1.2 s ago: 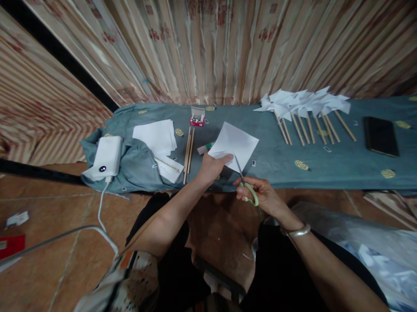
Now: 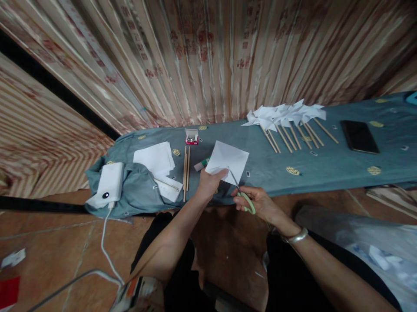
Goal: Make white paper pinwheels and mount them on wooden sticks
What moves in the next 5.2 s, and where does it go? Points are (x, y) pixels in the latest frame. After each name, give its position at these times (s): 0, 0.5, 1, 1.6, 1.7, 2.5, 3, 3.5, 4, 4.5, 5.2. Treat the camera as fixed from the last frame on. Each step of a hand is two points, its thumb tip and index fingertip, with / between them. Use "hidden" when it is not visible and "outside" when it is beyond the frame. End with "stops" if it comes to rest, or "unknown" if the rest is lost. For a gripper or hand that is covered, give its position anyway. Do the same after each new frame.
white paper square with diagonal slits: (227, 162) (228, 163) (227, 162) (223, 159) (221, 158) (246, 183) (249, 161) (233, 162) (219, 153) stops
green-handled scissors: (240, 191) (240, 191) (240, 192) (240, 195) (245, 194) (264, 170) (276, 161) (256, 164) (238, 187) stops
left hand: (230, 170)/(224, 166) (230, 170)/(225, 166) (230, 170)/(225, 167) (226, 166)/(221, 163) (224, 166)/(219, 163) (242, 188)/(239, 186) (245, 173)/(245, 174) (228, 161)/(226, 156) (215, 151)/(214, 150) (217, 154)/(216, 152) (217, 155)/(216, 153)
right hand: (232, 200)/(233, 200) (233, 199)/(233, 200) (232, 200)/(233, 200) (233, 203)/(234, 204) (237, 200)/(237, 202) (252, 181)/(254, 173) (258, 165)/(264, 162) (243, 169)/(247, 168) (234, 191)/(229, 196) stops

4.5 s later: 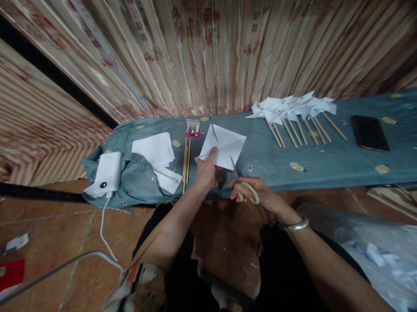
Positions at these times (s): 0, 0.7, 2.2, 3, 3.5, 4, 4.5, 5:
white paper square with diagonal slits: (223, 146) (224, 147) (226, 148) (226, 150) (228, 151) (226, 150) (225, 149) (231, 159)
green-handled scissors: (239, 180) (239, 180) (240, 180) (240, 180) (240, 179) (240, 179) (240, 182) (278, 163)
left hand: (219, 146)/(217, 144) (219, 147)/(218, 145) (220, 148)/(219, 148) (223, 149)/(221, 149) (223, 150)/(221, 149) (223, 150)/(221, 149) (220, 149)/(218, 148) (227, 157)/(225, 154)
right hand: (233, 185)/(230, 191) (233, 187)/(231, 192) (231, 189)/(233, 191) (232, 187)/(234, 190) (230, 188)/(234, 190) (230, 188)/(235, 190) (233, 188)/(233, 193) (262, 169)/(263, 167)

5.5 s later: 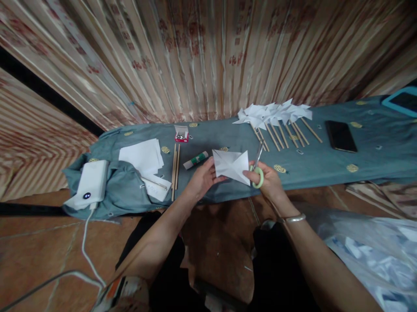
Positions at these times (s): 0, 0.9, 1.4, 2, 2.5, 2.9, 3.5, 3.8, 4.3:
white paper square with diagonal slits: (231, 166) (203, 154) (210, 155) (210, 155) (210, 155) (209, 155) (209, 155) (210, 157) (212, 158)
green-handled scissors: (256, 166) (222, 190) stops
left hand: (217, 160)/(224, 164) (210, 160)/(205, 152) (215, 162)/(211, 156) (216, 162)/(210, 155) (215, 162)/(210, 156) (213, 162)/(210, 160) stops
right hand: (242, 172)/(246, 167) (216, 195)/(213, 195) (217, 194)/(215, 197) (217, 195)/(216, 197) stops

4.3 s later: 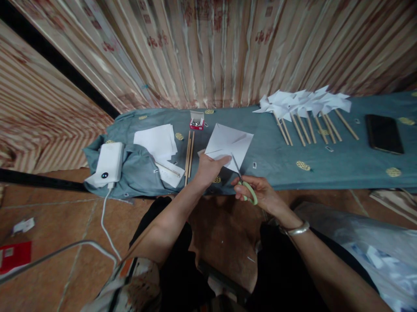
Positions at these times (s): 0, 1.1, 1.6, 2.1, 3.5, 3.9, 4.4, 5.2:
white paper square with diagonal slits: (229, 147) (230, 149) (228, 149) (225, 140) (238, 157) stops
green-handled scissors: (242, 180) (242, 179) (241, 178) (245, 182) (267, 151) (266, 152) (267, 148) (267, 148)
green and white glue stick: hidden hidden hidden hidden (211, 147) (212, 148) (224, 142) (255, 149)
white glue stick cap: hidden hidden hidden hidden (201, 152) hidden hidden (214, 157)
left hand: (232, 157)/(228, 151) (235, 160)/(230, 153) (234, 160)/(230, 152) (230, 149)/(227, 146) (228, 156)/(227, 143) (207, 153)/(209, 144) (220, 150)/(220, 145) (218, 160)/(220, 154)
right hand: (233, 189)/(234, 189) (232, 188)/(234, 189) (231, 188)/(234, 188) (236, 192)/(239, 188) (268, 156)/(274, 154) (269, 157)/(273, 154) (264, 143)/(264, 142) (258, 144)/(256, 151)

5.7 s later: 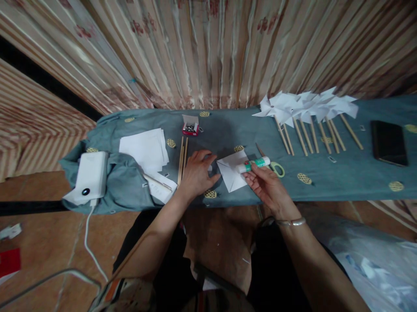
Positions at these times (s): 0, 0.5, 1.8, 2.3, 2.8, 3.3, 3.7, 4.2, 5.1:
green and white glue stick: (254, 165) (249, 166) (238, 166) (235, 166) (235, 170) (235, 171) (240, 168) (252, 170) (270, 162)
left hand: (218, 175)/(218, 159) (237, 175)/(236, 166) (231, 165)/(226, 160) (229, 162)/(225, 158) (233, 169)/(228, 160) (234, 171)/(229, 161) (236, 171)/(232, 160) (244, 179)/(241, 166) (233, 180)/(235, 177)
right hand: (250, 165)/(251, 166) (246, 169)/(246, 166) (253, 171)/(252, 164) (245, 178)/(247, 167) (244, 180)/(243, 171) (244, 181)/(242, 173) (250, 179)/(252, 168) (254, 175)/(257, 171) (274, 162)/(268, 161)

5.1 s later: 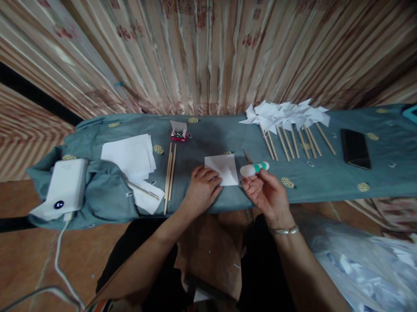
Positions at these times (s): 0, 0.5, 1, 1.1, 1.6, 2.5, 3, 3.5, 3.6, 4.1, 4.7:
white paper square with diagonal slits: (221, 171) (222, 171) (223, 170) (222, 171) (230, 184) stops
green and white glue stick: (255, 169) (271, 176) (278, 179) (276, 178) (252, 171) (238, 172) (236, 172) (235, 174) (235, 175) (235, 178) (237, 181)
left hand: (221, 187)/(224, 183) (220, 189)/(224, 184) (220, 185)/(222, 184) (220, 185)/(222, 185) (229, 198)/(227, 200) (225, 197)/(229, 191) (224, 197)/(231, 191) (224, 197)/(231, 195) (224, 197)/(231, 195) (225, 197)/(231, 195) (233, 188)/(236, 175)
right hand: (258, 169)/(253, 168) (269, 181)/(266, 165) (279, 185)/(283, 169) (280, 182)/(282, 169) (247, 174)/(247, 176) (230, 180)/(236, 177) (228, 179)/(235, 177) (227, 182)/(233, 177) (228, 182)/(232, 177) (229, 185)/(231, 177) (230, 187)/(232, 178)

